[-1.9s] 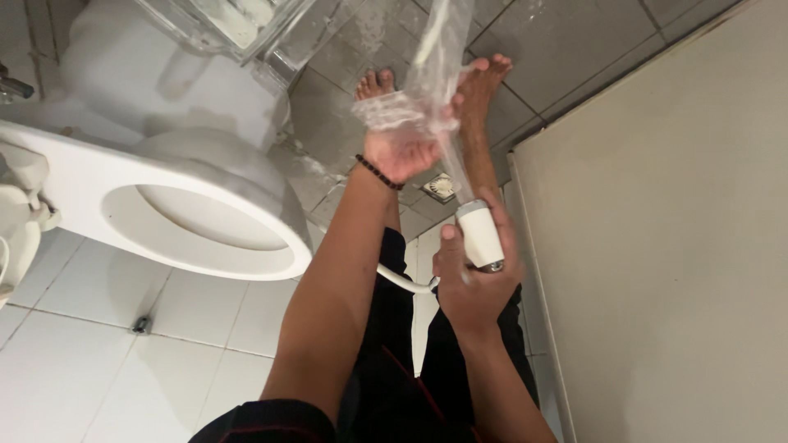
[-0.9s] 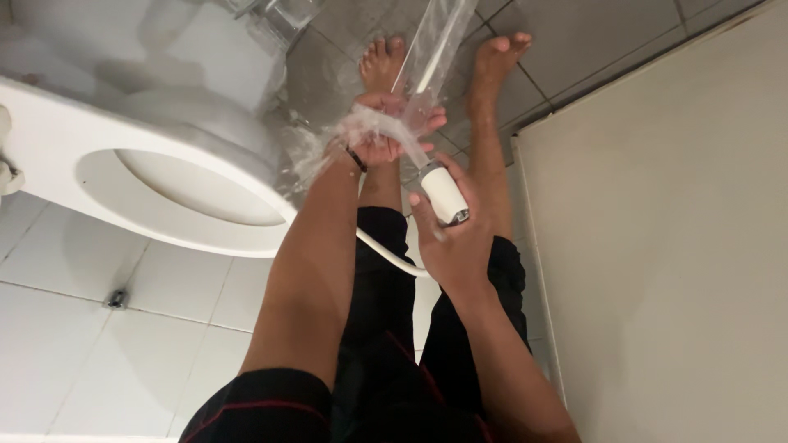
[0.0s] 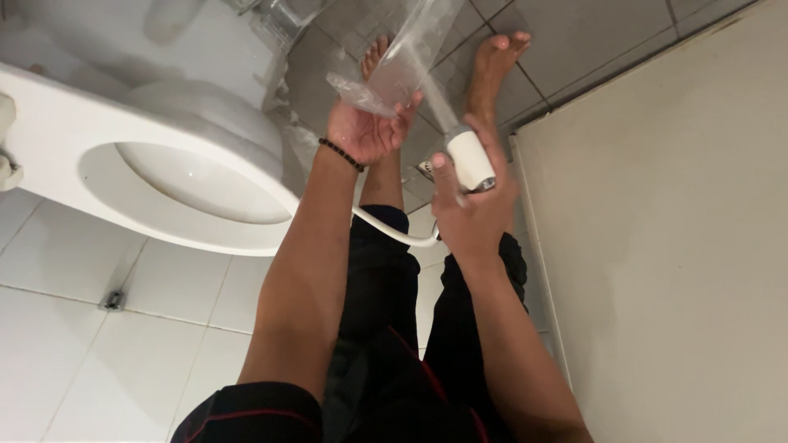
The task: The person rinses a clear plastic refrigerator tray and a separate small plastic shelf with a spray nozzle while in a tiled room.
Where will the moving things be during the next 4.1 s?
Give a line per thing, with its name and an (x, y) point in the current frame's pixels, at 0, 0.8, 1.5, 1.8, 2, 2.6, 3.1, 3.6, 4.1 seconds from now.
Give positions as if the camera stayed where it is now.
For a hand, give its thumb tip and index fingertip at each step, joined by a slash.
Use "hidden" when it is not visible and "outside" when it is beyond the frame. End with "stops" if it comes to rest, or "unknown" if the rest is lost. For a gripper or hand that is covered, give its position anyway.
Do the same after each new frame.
white spray nozzle with hose: (469, 160) (472, 158) (528, 159) (543, 143) (526, 141) (440, 210) (452, 214) (564, 185) (542, 146)
narrow slotted clear plastic shelf: (409, 52) (406, 53) (417, 75) (419, 83) (414, 85) (421, 68) (519, 61) (422, 62) (406, 43)
left hand: (367, 71)/(408, 74) (366, 84)/(398, 92) (352, 128)/(367, 107) (361, 143)/(365, 108) (356, 142)/(358, 105) (376, 135)/(376, 84) (376, 113)/(392, 66) (324, 84)/(349, 72) (316, 36)/(353, 33)
right hand: (432, 159)/(460, 125) (445, 151)/(470, 123) (504, 149)/(525, 133) (513, 128)/(550, 109) (496, 135)/(522, 119) (412, 211)/(435, 182) (425, 209)/(451, 177) (544, 170)/(557, 158) (523, 136)/(538, 126)

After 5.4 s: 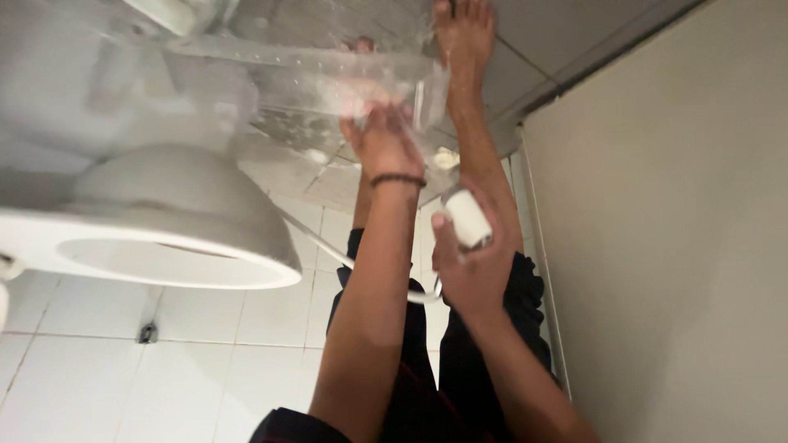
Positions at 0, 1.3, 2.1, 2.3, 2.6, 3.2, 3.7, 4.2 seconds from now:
white spray nozzle with hose: (467, 218) (368, 288) (403, 266) (389, 261) (364, 257) (331, 271) (426, 199) (447, 196)
narrow slotted clear plastic shelf: (326, 80) (256, 134) (227, 146) (217, 144) (209, 154) (184, 161) (223, 210) (332, 189)
left hand: (375, 115)/(360, 115) (166, 140)/(266, 90) (251, 144)/(239, 161) (239, 150)/(223, 164) (198, 158)/(201, 129) (167, 181)/(167, 146) (243, 335)/(224, 293) (245, 289)/(307, 266)
right hand: (438, 215)/(463, 188) (331, 292)/(352, 245) (362, 275)/(377, 233) (353, 276)/(359, 230) (329, 283)/(326, 231) (298, 289)/(303, 239) (398, 199)/(405, 180) (420, 199)/(423, 193)

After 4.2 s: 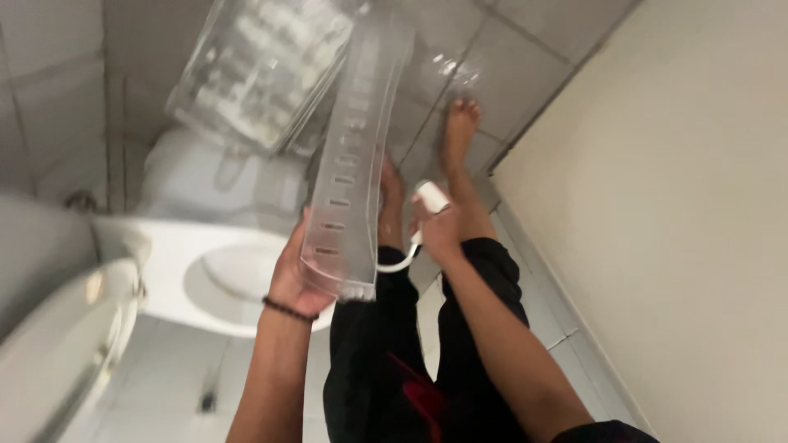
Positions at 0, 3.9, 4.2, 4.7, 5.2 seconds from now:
white spray nozzle with hose: (432, 197) hidden hidden (311, 152) (296, 152)
large clear plastic refrigerator tray: (262, 68) (262, 68) (262, 68) (262, 68) (250, 79)
left hand: (310, 214)/(342, 214) outside (484, 41)/(483, 16) (216, 127)/(179, 140) unknown
right hand: (414, 200)/(416, 199) (378, 179)/(382, 173) (398, 155)/(400, 149) (289, 160)/(301, 134) (273, 163)/(288, 135)

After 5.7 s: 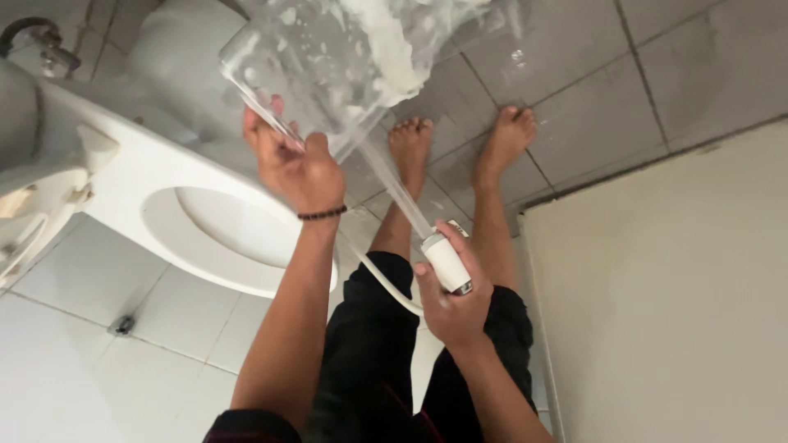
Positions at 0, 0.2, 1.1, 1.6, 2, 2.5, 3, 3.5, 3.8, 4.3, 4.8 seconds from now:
white spray nozzle with hose: (446, 263) (481, 306) (537, 391) (522, 343) (544, 330) (501, 327) (488, 313) (489, 300) (533, 289) (575, 276) (567, 284)
large clear plastic refrigerator tray: (345, 62) (419, 80) (543, 218) (528, 209) (527, 197) (523, 212) (544, 199) (550, 209) (574, 226) (621, 277) (591, 257)
left hand: (312, 137)/(300, 130) (369, 175)/(360, 194) (545, 254)/(524, 263) (505, 209)/(500, 219) (496, 221)/(495, 216) (418, 182)/(414, 154) (409, 129)/(428, 119) (381, 117)/(403, 111) (382, 116)/(402, 111) (344, 112)/(365, 107) (289, 84)/(318, 81)
right hand: (417, 263)/(440, 227) (449, 304)/(475, 264) (520, 375)/(546, 350) (505, 335)/(519, 305) (526, 321)/(537, 295) (476, 322)/(505, 288) (462, 302)/(490, 279) (466, 296)/(490, 268) (515, 276)/(539, 261) (560, 267)/(571, 250) (551, 273)/(558, 260)

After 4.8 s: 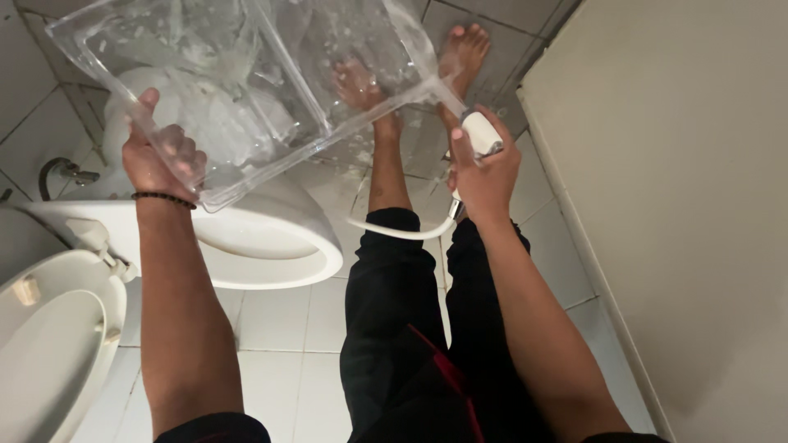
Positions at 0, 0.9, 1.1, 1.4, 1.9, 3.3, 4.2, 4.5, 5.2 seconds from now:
white spray nozzle with hose: (481, 133) (460, 157) (433, 179) (452, 236) (452, 201) (414, 173) (394, 114) (411, 90) (481, 82)
large clear plastic refrigerator tray: (252, 86) (245, 95) (261, 70) (367, 18) (394, 56) (381, 83) (363, 76) (373, 76) (395, 75)
left hand: (126, 112)/(155, 94) (104, 118)/(135, 106) (105, 76)/(154, 68) (347, 118)/(329, 78) (400, 163)/(404, 161) (380, 155)/(381, 156) (359, 22)/(359, 31) unknown
right hand: (451, 132)/(463, 115) (429, 154)/(445, 129) (406, 181)/(420, 147) (419, 237)/(435, 197) (427, 204)/(440, 175) (390, 185)/(398, 165) (367, 119)/(388, 90) (377, 90)/(410, 59) (449, 71)/(482, 49)

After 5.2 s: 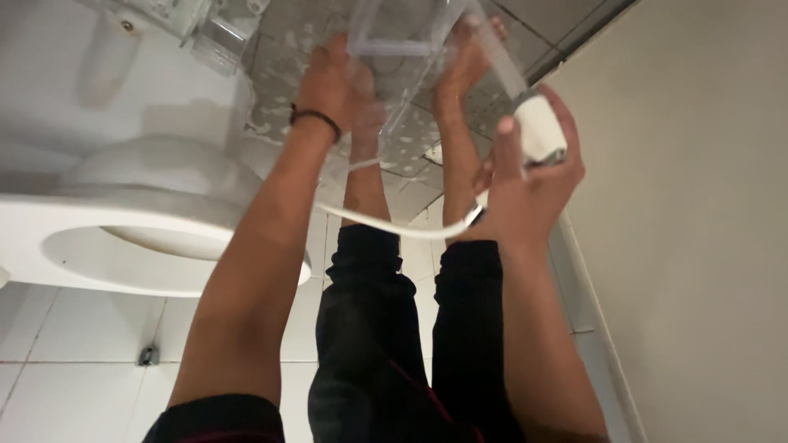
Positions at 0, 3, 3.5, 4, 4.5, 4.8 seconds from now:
white spray nozzle with hose: (538, 129) (396, 136) (400, 133) (451, 136) (362, 139) (320, 129)
right hand: (507, 111)/(540, 86) (379, 133)/(395, 109) (381, 131)/(397, 107) (428, 132)/(455, 99) (334, 148)/(357, 89) (290, 134)/(306, 78)

